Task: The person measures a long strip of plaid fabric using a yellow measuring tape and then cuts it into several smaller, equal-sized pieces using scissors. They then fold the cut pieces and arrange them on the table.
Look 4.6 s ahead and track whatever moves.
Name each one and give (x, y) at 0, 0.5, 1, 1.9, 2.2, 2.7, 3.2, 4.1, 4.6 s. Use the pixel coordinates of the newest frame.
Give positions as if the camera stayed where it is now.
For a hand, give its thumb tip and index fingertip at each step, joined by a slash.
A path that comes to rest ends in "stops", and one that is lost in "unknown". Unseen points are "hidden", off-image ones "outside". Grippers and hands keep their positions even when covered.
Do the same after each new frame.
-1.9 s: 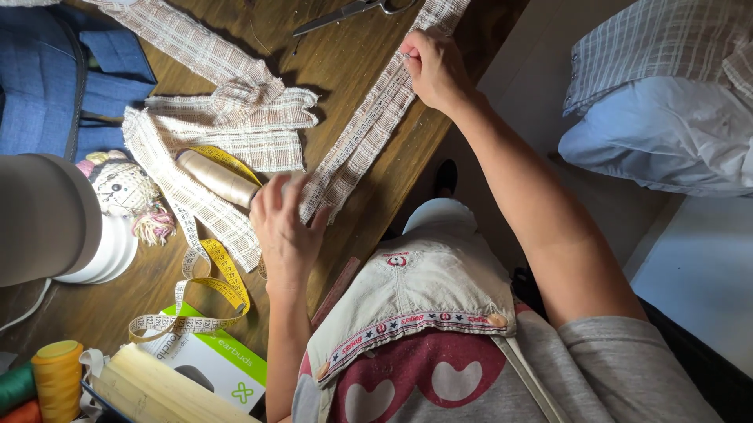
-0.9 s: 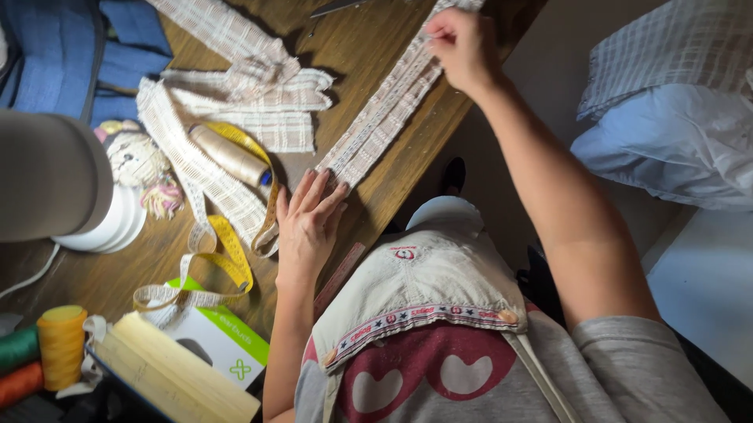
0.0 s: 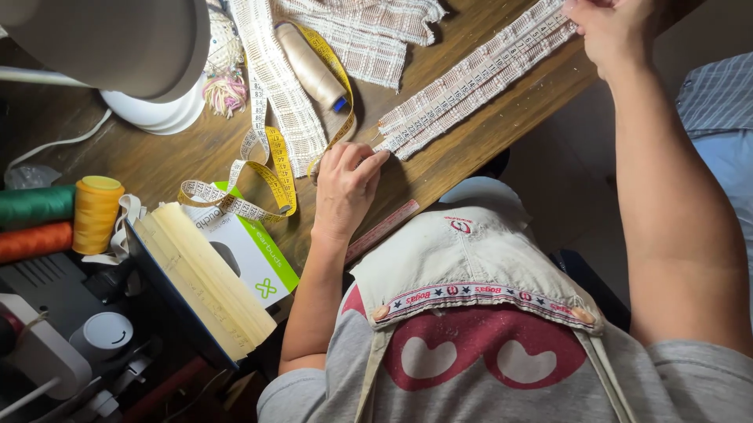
yellow and white measuring tape: (346, 129) (347, 129) (346, 128) (323, 164) (324, 167) (352, 154) (358, 147) (343, 149) (342, 152)
metal scissors: outside outside outside outside outside outside outside (662, 24) (652, 28)
left hand: (376, 160)/(385, 154) (376, 163)/(387, 155) (380, 168)/(388, 159) (428, 132)/(409, 124) (572, 111)/(555, 28) (595, 69)/(579, 14) (591, 36)/(589, 4) (575, 40)/(569, 4) (574, 41)/(571, 2)
right hand: (567, 2)/outside (569, 0)/(578, 4) (567, 7)/(577, 13) (556, 12)/outside (576, 5)/outside outside outside (650, 92)/(625, 121) (631, 88)/(612, 112)

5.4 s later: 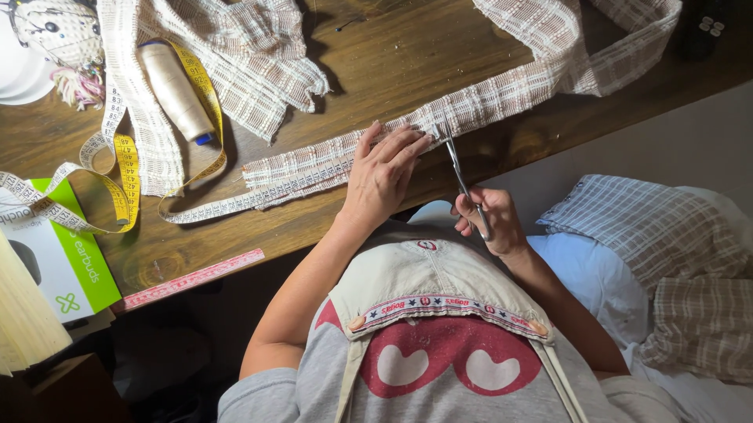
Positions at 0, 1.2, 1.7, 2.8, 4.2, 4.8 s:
yellow and white measuring tape: (166, 204) (163, 206) (162, 206) (161, 206) (143, 210) (143, 210)
metal scissors: (465, 190) (461, 190) (461, 188) (461, 159) (571, 140) (577, 48)
long plaid fabric strip: (508, 92) (506, 96) (509, 96) (516, 92) (552, 31) outside
left hand: (419, 158)/(431, 139) (416, 160)/(430, 143) (435, 147)/(436, 143) (442, 151)/(439, 149) (474, 145)/(478, 109) (319, 201)/(310, 193)
right hand: (454, 194)/(454, 211) (451, 201)/(458, 220) (452, 192)/(453, 219) (454, 177)/(464, 204) (534, 169)/(563, 141) (568, 86)/(593, 64)

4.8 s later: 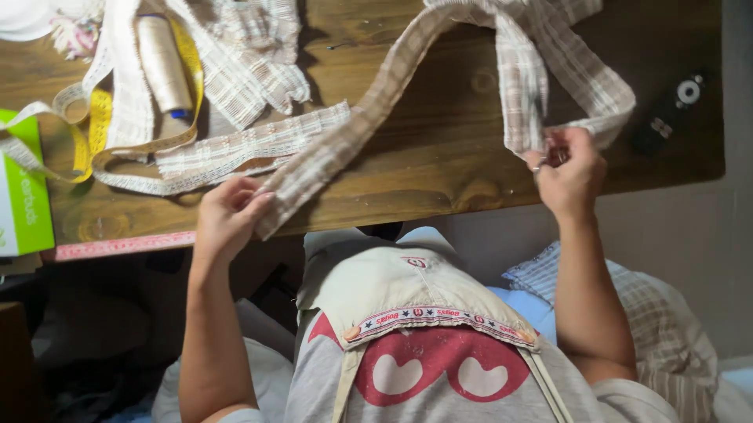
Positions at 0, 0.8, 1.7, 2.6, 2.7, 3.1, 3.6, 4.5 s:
yellow and white measuring tape: (98, 165) (98, 165) (100, 169) (157, 158) (163, 164) (159, 165) (163, 160) (121, 189)
metal scissors: (538, 118) hidden (400, 75) stops
long plaid fabric strip: (429, 26) (385, 135) (414, 136) stops
left hand: (275, 199)/(268, 188) (218, 206)/(192, 207) (197, 177)/(176, 165) (177, 230)/(163, 219) (181, 226)/(175, 220) (182, 211)/(180, 210) (178, 213)/(178, 210) (259, 211)/(241, 191)
right hand: (528, 150)/(552, 135) (539, 97)/(542, 49) (397, 158)/(397, 145) (358, 169)/(358, 163) (367, 176)/(366, 172) (371, 168)/(369, 165) (375, 165)/(379, 156) (413, 91)/(421, 68)

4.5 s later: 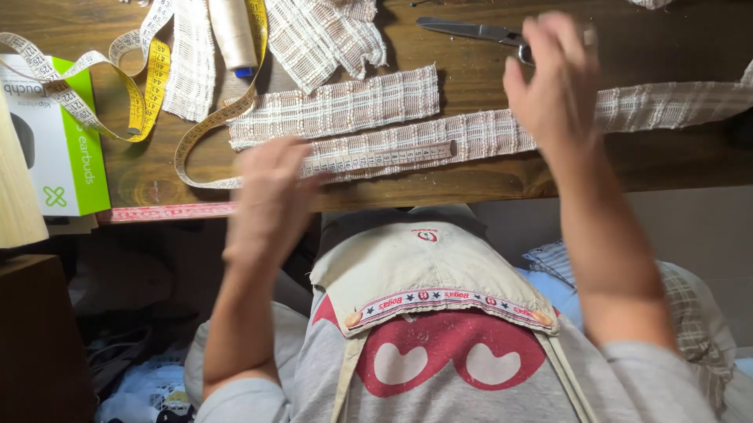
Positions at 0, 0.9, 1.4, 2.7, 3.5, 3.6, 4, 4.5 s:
metal scissors: (494, 34) (504, 237) (477, 218) (479, 220) (461, 187) (460, 185) (461, 186) (464, 181)
long plaid fabric strip: (512, 132) (512, 132) (512, 132) (512, 132) (534, 100) (532, 101) (535, 105) (545, 106)
left hand: (329, 178)/(314, 156) (431, 144)/(438, 133) (431, 164)/(433, 137) (432, 158)/(439, 148) (433, 158)/(440, 150) (433, 157)/(441, 149) (434, 162)/(440, 153) (436, 166)/(446, 159)
right hand: (510, 52)/(526, 24) (536, 291)/(522, 256) (478, 247)/(465, 236) (485, 272)/(468, 242) (449, 220)/(448, 216) (447, 216)/(447, 217) (446, 221)/(451, 227) (451, 215)/(453, 213)

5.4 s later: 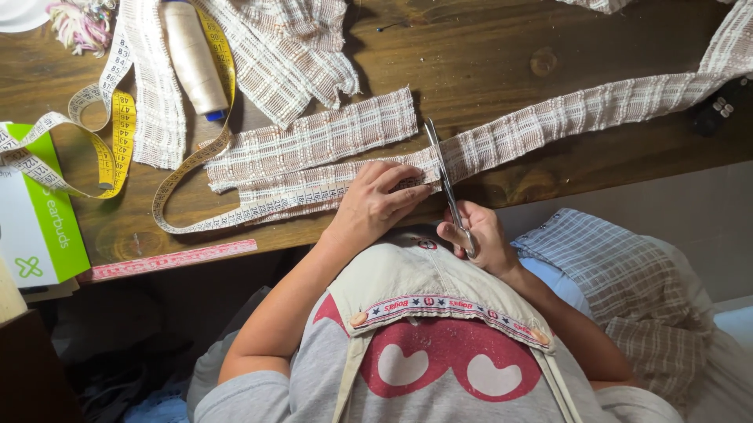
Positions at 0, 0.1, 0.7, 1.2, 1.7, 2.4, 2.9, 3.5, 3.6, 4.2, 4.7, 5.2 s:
yellow and white measuring tape: (161, 196) (160, 198) (140, 205) (162, 205) (158, 222) (218, 235) (234, 204) (258, 185) (262, 186) (281, 173) (282, 172) (303, 185)
metal scissors: (447, 188) (448, 187) (521, 153) (503, 127) (509, 115) (490, 48) stops
long plaid fabric strip: (541, 123) (551, 120) (617, 108) (620, 111) (631, 116) outside stops
short plaid fabric piece: (313, 139) (313, 139) (305, 119) stops
short plaid fabric piece: hidden hidden (278, 174) (315, 180) (297, 169) stops
left hand: (421, 197)/(431, 189) (422, 196)/(428, 190) (371, 171)/(376, 141) (403, 174)/(412, 160) (371, 144)/(385, 133) (467, 182)/(474, 173) (404, 184)/(404, 179) (403, 190)/(392, 189) (403, 193)/(393, 194) (400, 193)/(393, 193) (401, 191)/(386, 187) (501, 215)/(489, 156)
right hand: (438, 224)/(446, 228) (436, 225)/(445, 227) (478, 201)/(493, 192) (480, 169)/(502, 157) (477, 166)/(498, 143) (516, 140)/(478, 124) (569, 138)/(559, 133) (580, 130)/(571, 125) (581, 130)/(572, 127) (602, 118)/(593, 115) (600, 120)/(589, 117) (592, 125)/(589, 113)

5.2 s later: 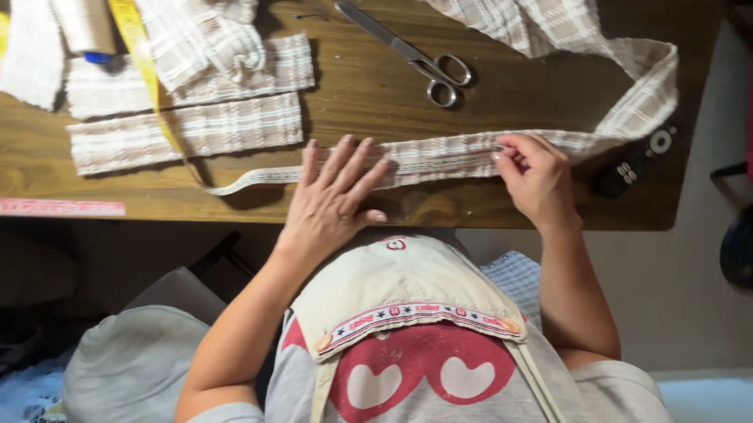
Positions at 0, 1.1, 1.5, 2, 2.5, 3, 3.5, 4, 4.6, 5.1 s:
yellow and white measuring tape: (177, 143) (181, 165) (185, 165) (183, 165) (183, 159) (183, 157) (178, 156) (177, 158) stops
metal scissors: (412, 55) (412, 55) (418, 34) (494, 159) (467, 246) (465, 214) (464, 210) (468, 196) (468, 200) (471, 181)
long plaid fabric strip: (576, 145) (576, 145) (576, 145) (576, 145) (576, 145) (576, 145) (576, 145) (570, 127) (554, 137) (564, 136)
left hand: (390, 223)/(389, 160) (449, 191)/(465, 160) (449, 179)/(458, 159) (449, 180)/(446, 166) (447, 179)/(443, 163) (448, 175)/(444, 160) (446, 177)/(443, 159) (437, 178)/(451, 169) (435, 178)/(451, 171) (436, 181)/(459, 173)
right hand: (501, 154)/(498, 141) (487, 125)/(484, 122) (435, 83)/(454, 48) (513, 189)/(497, 204) (460, 307)/(468, 282) (452, 249)/(445, 242) (442, 242)/(447, 242) (454, 225)/(451, 227) (445, 230)/(453, 234) (456, 206)/(458, 216)

